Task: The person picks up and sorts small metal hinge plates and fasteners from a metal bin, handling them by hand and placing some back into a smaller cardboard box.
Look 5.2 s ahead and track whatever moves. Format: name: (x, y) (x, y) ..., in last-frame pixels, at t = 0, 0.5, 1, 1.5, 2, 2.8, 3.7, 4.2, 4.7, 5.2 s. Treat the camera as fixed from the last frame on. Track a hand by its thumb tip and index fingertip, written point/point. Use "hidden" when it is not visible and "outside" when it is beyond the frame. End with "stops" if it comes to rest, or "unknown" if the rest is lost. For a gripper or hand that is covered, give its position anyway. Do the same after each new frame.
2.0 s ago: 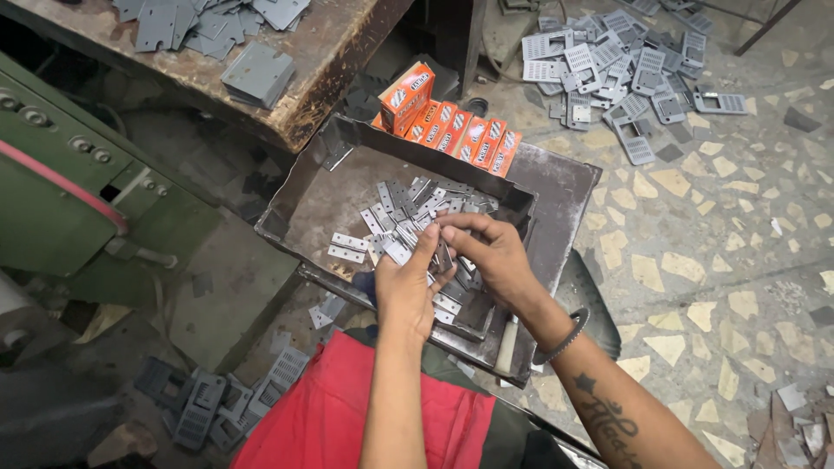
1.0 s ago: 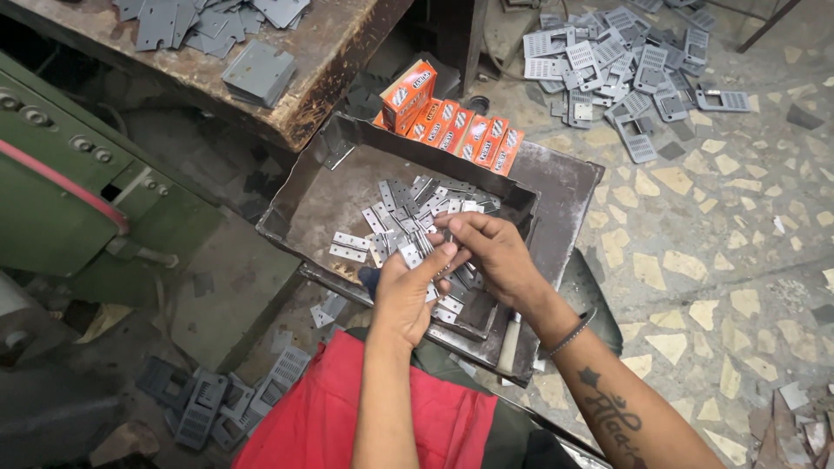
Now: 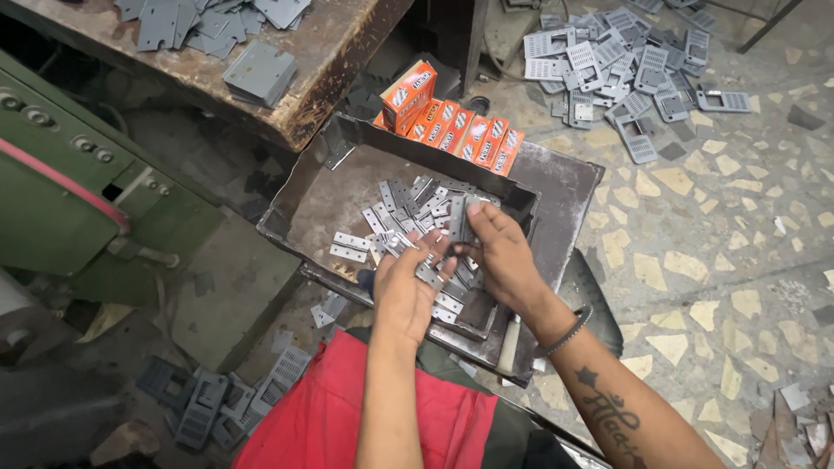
small steel hinge: hidden hidden (461, 232) (459, 235) (456, 234) (473, 218) hidden hidden hidden hidden
small steel hinge: hidden hidden hidden hidden hidden hidden (446, 245) (445, 239) (456, 233) (480, 217)
left hand: (421, 248)/(417, 234) (432, 236)/(430, 225) (460, 240)/(450, 234) (443, 239)/(450, 231) (460, 248)/(451, 237) (423, 251)/(420, 234) (437, 241)/(441, 228) (449, 247)/(443, 233) (438, 241)/(439, 231) (428, 253)/(420, 224)
right hand: (472, 209)/(455, 210) (476, 213)/(472, 193) (470, 215)/(449, 217) (468, 217)/(450, 222) (464, 222)/(450, 220) (486, 204)/(467, 198) (460, 225)/(443, 224) (459, 222)/(444, 224) (468, 214)/(443, 219) (490, 203)/(480, 187)

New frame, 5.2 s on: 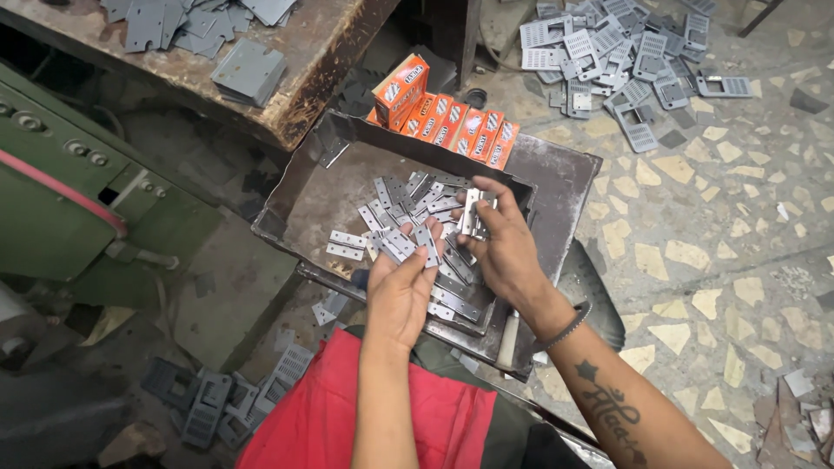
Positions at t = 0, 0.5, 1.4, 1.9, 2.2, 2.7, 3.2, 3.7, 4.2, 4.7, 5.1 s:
small steel hinge: (426, 244) (447, 234) (447, 235) (450, 229) (458, 221) (472, 211) hidden hidden hidden hidden hidden
small steel hinge: hidden hidden hidden hidden hidden (422, 224) (430, 222) (442, 227) (447, 226) (466, 212) (467, 212)
left hand: (422, 252)/(414, 222) (437, 244)/(434, 229) (442, 247)/(433, 231) (440, 242)/(431, 228) (421, 237)/(418, 228) (421, 239)/(427, 221) (427, 238)/(427, 223) (436, 240)/(432, 227) (443, 241)/(437, 229) (419, 257)/(409, 225) (426, 239)/(421, 220)
right hand: (484, 200)/(473, 184) (458, 212)/(446, 212) (456, 216)/(440, 220) (458, 212)/(434, 220) (470, 205)/(445, 211) (469, 209)/(469, 179) (459, 218)/(448, 206) (458, 214)/(441, 207) (455, 218)/(443, 215) (480, 198)/(470, 196) (466, 213)/(461, 186)

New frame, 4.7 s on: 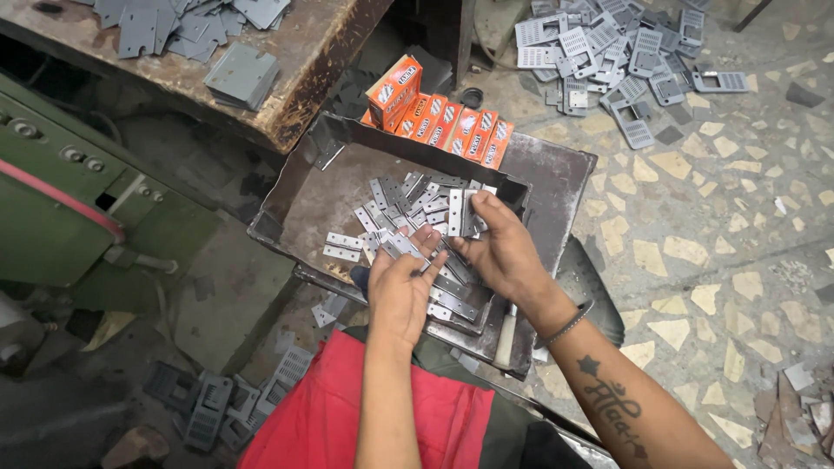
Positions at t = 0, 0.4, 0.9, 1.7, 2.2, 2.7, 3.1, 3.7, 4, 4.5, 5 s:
left hand: (417, 257)/(407, 226) (423, 239)/(418, 221) (427, 245)/(435, 231) (435, 247)/(440, 239) (438, 242)/(439, 235) (418, 239)/(425, 233) (418, 237)/(426, 233) (416, 239)/(421, 235) stops
right hand: (477, 199)/(467, 196) (463, 213)/(457, 187) (443, 228)/(435, 220) (450, 220)/(440, 217) (449, 219)/(441, 216) (444, 236)/(431, 216) (438, 242)/(425, 217) (461, 248)/(464, 235) (457, 313)/(453, 303) (466, 312)/(446, 297) (460, 314)/(450, 302)

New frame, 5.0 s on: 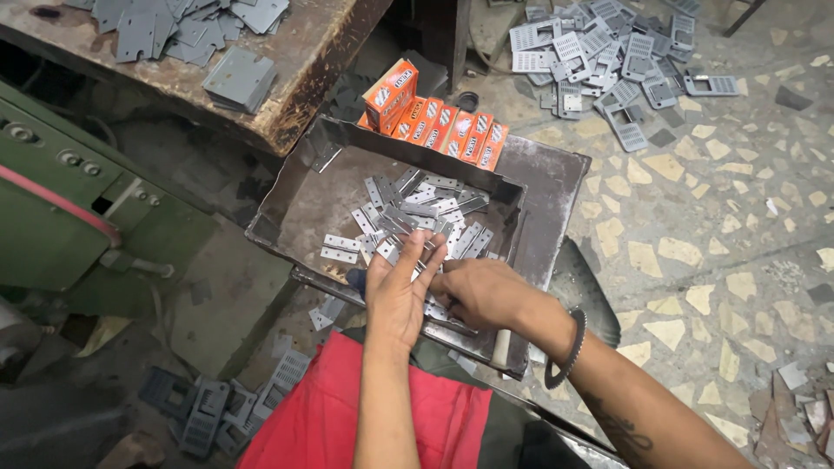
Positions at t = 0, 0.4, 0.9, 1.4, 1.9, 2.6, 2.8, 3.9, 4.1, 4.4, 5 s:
small steel hinge: hidden hidden hidden hidden (437, 234) (443, 231) (449, 221) hidden hidden hidden hidden
small steel hinge: hidden hidden hidden hidden hidden hidden hidden (442, 237) (440, 236) (442, 236) (459, 215)
left hand: (415, 238)/(418, 233) (416, 239)/(417, 233) (414, 239)/(416, 231) (416, 239)/(418, 234) (439, 244)/(435, 234) (435, 245)/(434, 231) (423, 244)/(420, 231) (431, 242)/(431, 230) (432, 243)/(430, 227) (439, 246)/(433, 227) (417, 253)/(419, 227)
right hand: (460, 311)/(450, 299) (457, 311)/(457, 303) (459, 289)/(460, 282) (470, 240)/(459, 223) (440, 221)/(427, 220) (451, 220)/(435, 211) (460, 210)/(444, 194) (452, 229)/(442, 227) (450, 230)/(442, 229) (448, 230)/(437, 229) (473, 203)/(456, 209)

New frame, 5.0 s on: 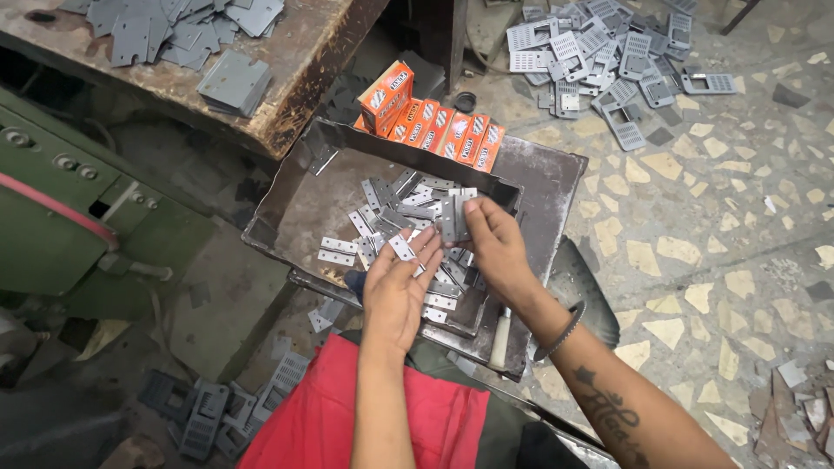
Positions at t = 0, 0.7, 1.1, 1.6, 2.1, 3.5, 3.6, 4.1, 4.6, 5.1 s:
small steel hinge: hidden (432, 232) (433, 237) (437, 236) (437, 236) (424, 246) (424, 248) hidden hidden hidden
left hand: (412, 256)/(413, 231) (430, 250)/(421, 251) (444, 255)/(429, 241) (433, 247)/(432, 235) (433, 247)/(435, 234) (403, 252)/(398, 230) (404, 252)/(399, 230) stops
right hand: (468, 206)/(451, 212) (452, 222)/(438, 218) (439, 234)/(433, 234) (445, 228)/(437, 230) (445, 227)/(440, 229) (434, 237)/(434, 242) (431, 241)/(430, 244) (432, 255)/(431, 242) (434, 251)/(432, 233) (370, 126)/(420, 59)

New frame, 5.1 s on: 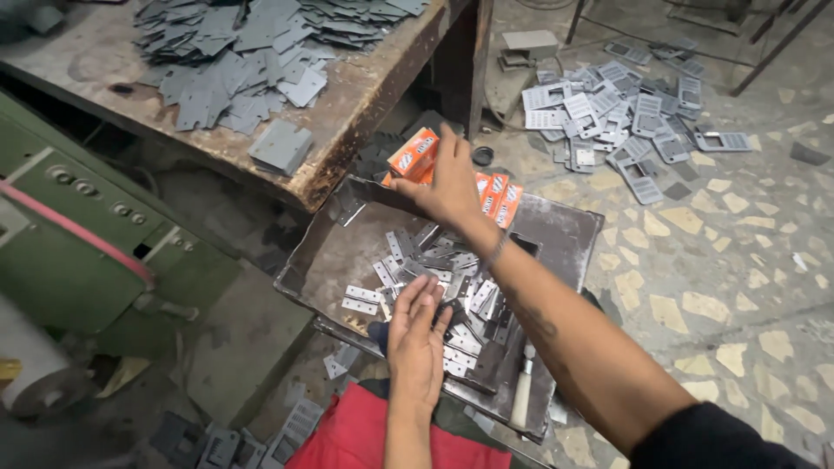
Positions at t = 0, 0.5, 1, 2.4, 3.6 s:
orange cardboard box lid: (414, 154) (412, 154) (437, 146) (628, 252) hidden
right hand: (396, 182)/(444, 124) (400, 179)/(420, 127) (435, 145)/(444, 120) (619, 244)/(626, 266) (412, 198)/(428, 166)

